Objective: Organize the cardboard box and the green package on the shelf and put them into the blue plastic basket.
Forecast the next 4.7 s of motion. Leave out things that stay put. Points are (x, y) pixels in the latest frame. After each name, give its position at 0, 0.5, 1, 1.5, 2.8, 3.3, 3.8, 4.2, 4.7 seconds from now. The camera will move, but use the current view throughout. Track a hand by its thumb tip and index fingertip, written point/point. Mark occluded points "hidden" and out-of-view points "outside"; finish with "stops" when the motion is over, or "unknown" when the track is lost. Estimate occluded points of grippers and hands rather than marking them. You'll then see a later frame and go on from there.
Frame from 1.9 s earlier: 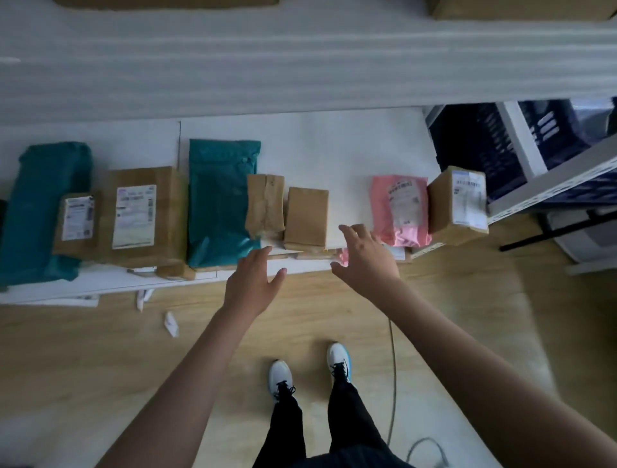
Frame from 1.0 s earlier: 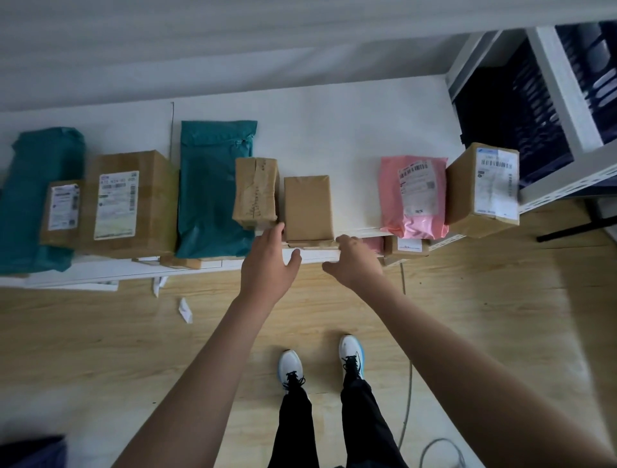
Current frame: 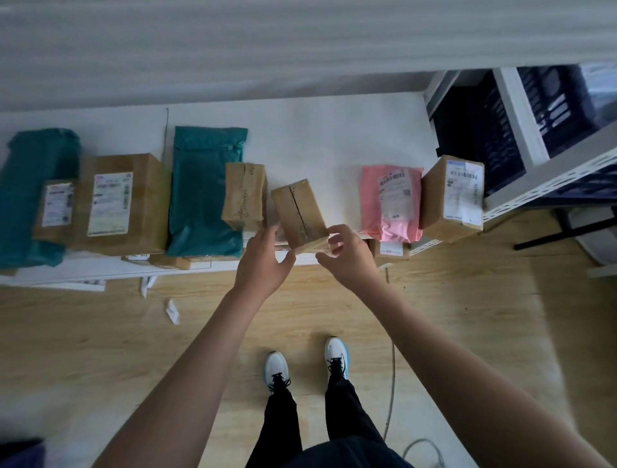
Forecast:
small cardboard box with white label: (300, 215) (301, 213) (298, 208) (300, 205) (350, 204) stops
small taped box with yellowish label: (245, 195) (245, 195) (245, 195) (245, 195) (245, 195) (245, 195) (245, 195) (258, 199) (281, 204)
left hand: (293, 251)/(280, 224) (299, 247)/(288, 222) (296, 251)/(288, 233) (302, 246)/(285, 224) (340, 234)/(331, 207) (273, 247)/(263, 224) (225, 232)/(216, 206) (249, 234)/(244, 216) (274, 240)/(273, 231)
right hand: (318, 255)/(328, 232) (313, 255)/(319, 248) (322, 248)/(328, 234) (318, 236)/(326, 209) (357, 240)/(370, 220) (321, 245)/(340, 217) (245, 235)/(266, 212) (264, 237)/(276, 220) (282, 242)/(298, 212)

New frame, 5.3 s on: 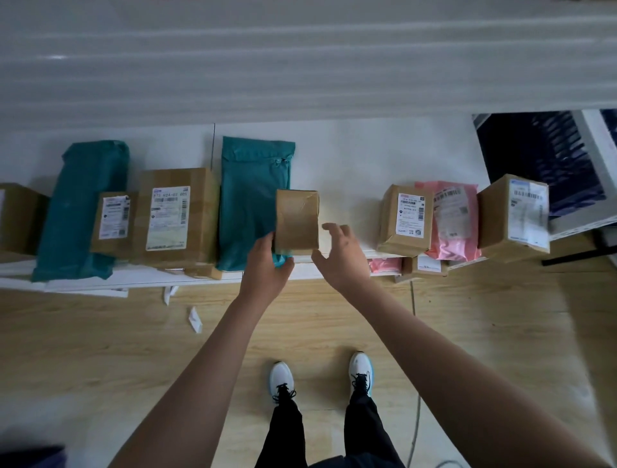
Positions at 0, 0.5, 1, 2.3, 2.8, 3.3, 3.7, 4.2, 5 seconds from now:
small taped box with yellowish label: (297, 222) (319, 222) (335, 224) (327, 207) (344, 224) (369, 214) stops
left hand: (293, 258)/(285, 239) (318, 252)/(308, 234) (328, 249)/(327, 243) (323, 251)/(305, 208) (347, 257)/(336, 223) (373, 248)/(365, 215) (324, 279)/(312, 249) (229, 286)/(215, 257) (235, 279)/(224, 255)
right hand: (316, 250)/(324, 226) (331, 262)/(341, 240) (355, 271)/(361, 246) (332, 250)/(346, 205) (348, 257)/(359, 226) (383, 264)/(382, 241) (373, 268)/(370, 263) (299, 276)/(306, 261) (275, 273)/(288, 270)

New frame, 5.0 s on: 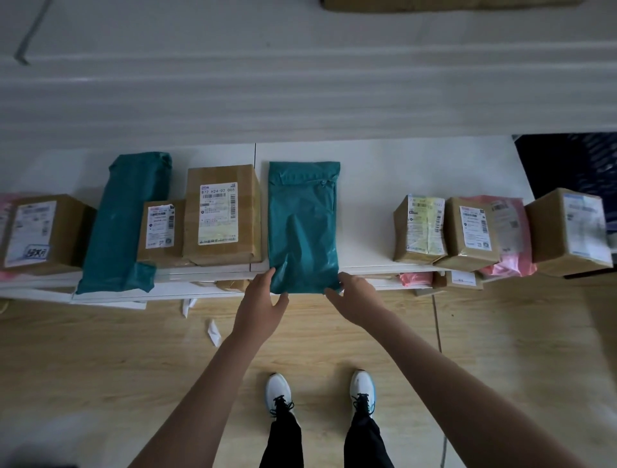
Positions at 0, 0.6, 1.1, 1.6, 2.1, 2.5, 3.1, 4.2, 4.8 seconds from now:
flat green mailer bag: (304, 227) (309, 234) (337, 228) (315, 212) (306, 227) (308, 227) (317, 247) (481, 250) outside
left hand: (285, 292)/(273, 268) (297, 298)/(285, 280) (326, 293)/(318, 273) (329, 279)/(327, 256) (288, 277)/(287, 253) (317, 285)/(298, 251) (324, 308)/(296, 268) (461, 331)/(428, 244) outside
right hand: (327, 287)/(337, 284) (331, 295)/(341, 289) (359, 291)/(369, 283) (333, 271)/(337, 248) (326, 268)/(337, 252) (333, 278)/(345, 247) (322, 309)/(345, 271) (477, 328)/(550, 288) outside

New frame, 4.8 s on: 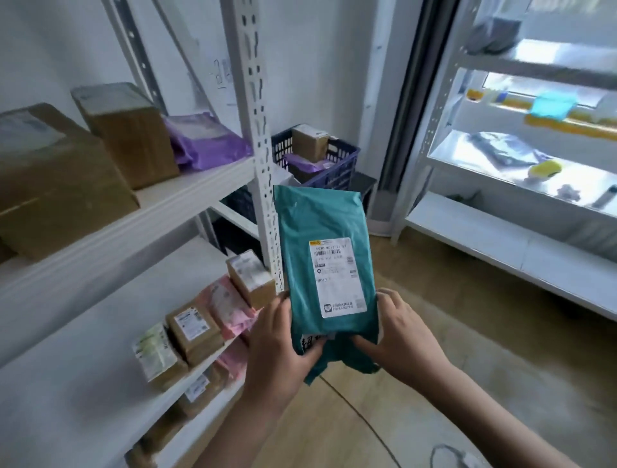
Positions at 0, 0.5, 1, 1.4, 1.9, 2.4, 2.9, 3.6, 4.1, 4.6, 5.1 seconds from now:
flat green mailer bag: (327, 278) (356, 206) (318, 150) (304, 158) (302, 165) (300, 173) stops
left hand: (327, 339)/(292, 294) (360, 243)/(332, 217) (329, 168)/(307, 154) (316, 167)/(297, 160) (317, 167)/(300, 167) (310, 175)/(295, 176) (301, 157)/(286, 156) (320, 190)/(298, 192) (313, 300)/(284, 312) (168, 429)/(127, 457) outside
right hand: (345, 333)/(367, 293) (380, 236)/(390, 218) (340, 161)/(345, 151) (323, 159)/(322, 152) (324, 164)/(320, 158) (325, 173)/(318, 166) (323, 146)/(316, 139) (323, 181)/(306, 169) (314, 265)/(292, 261) (188, 359)/(159, 348) outside

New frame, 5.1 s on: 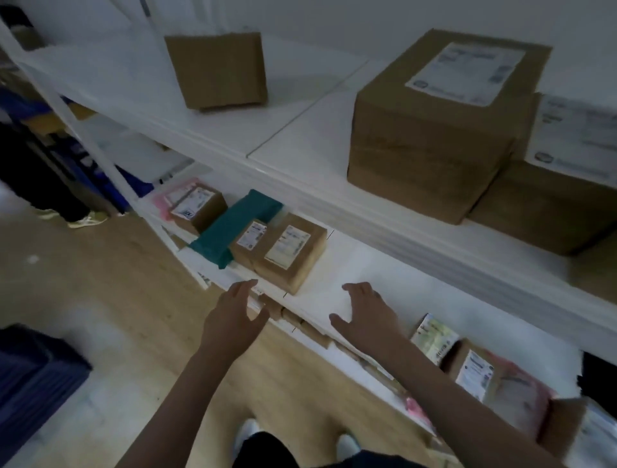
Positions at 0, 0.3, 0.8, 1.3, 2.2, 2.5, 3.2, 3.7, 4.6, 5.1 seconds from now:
large cardboard box with label: (290, 252) (290, 252) (290, 252) (299, 263) (305, 246) (301, 245) (377, 300) (374, 316) (380, 322) (380, 322)
left hand: (269, 304)/(256, 278) (245, 272)/(242, 254) (253, 273)/(255, 254) (263, 286)/(268, 269) (265, 274)/(270, 241) (256, 271)/(266, 236) (320, 330)/(334, 288) (337, 346)/(341, 315) (276, 310)/(277, 282) (201, 256)/(203, 236)
right hand: (332, 309)/(343, 281) (292, 294)/(314, 274) (275, 289)/(302, 275) (275, 298)/(307, 287) (285, 287)/(323, 263) (278, 286)/(318, 261) (344, 357)/(395, 338) (359, 364)/(390, 352) (358, 342)/(366, 342) (261, 273)/(269, 269)

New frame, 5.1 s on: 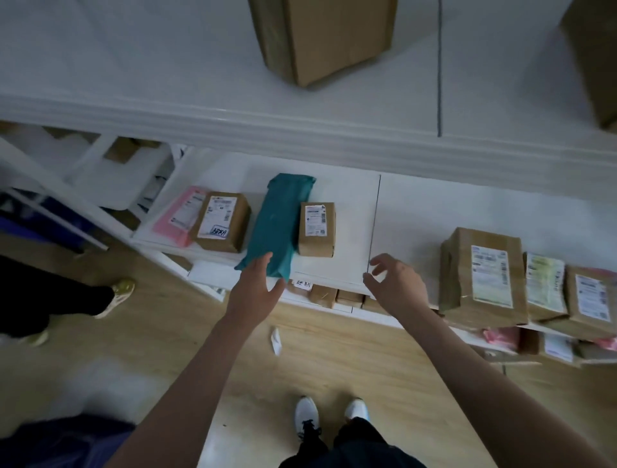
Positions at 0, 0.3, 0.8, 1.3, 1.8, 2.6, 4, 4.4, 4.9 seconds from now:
small cardboard box with white label: (316, 228) (316, 228) (318, 227) (331, 215) (338, 219) (388, 251) (379, 250) stops
left hand: (283, 277)/(269, 252) (288, 266)/(279, 246) (308, 251)/(298, 239) (318, 245)/(308, 222) (325, 249)/(317, 227) (375, 278)/(368, 255) (242, 263)/(235, 239) (252, 270)/(249, 252) (254, 267)/(254, 253)
right hand: (366, 273)/(370, 264) (356, 259)/(360, 248) (326, 258)/(340, 237) (334, 248)/(352, 220) (340, 253)/(360, 225) (386, 283)/(407, 261) (268, 263)/(291, 239) (268, 267)/(292, 249) (265, 269)/(287, 258)

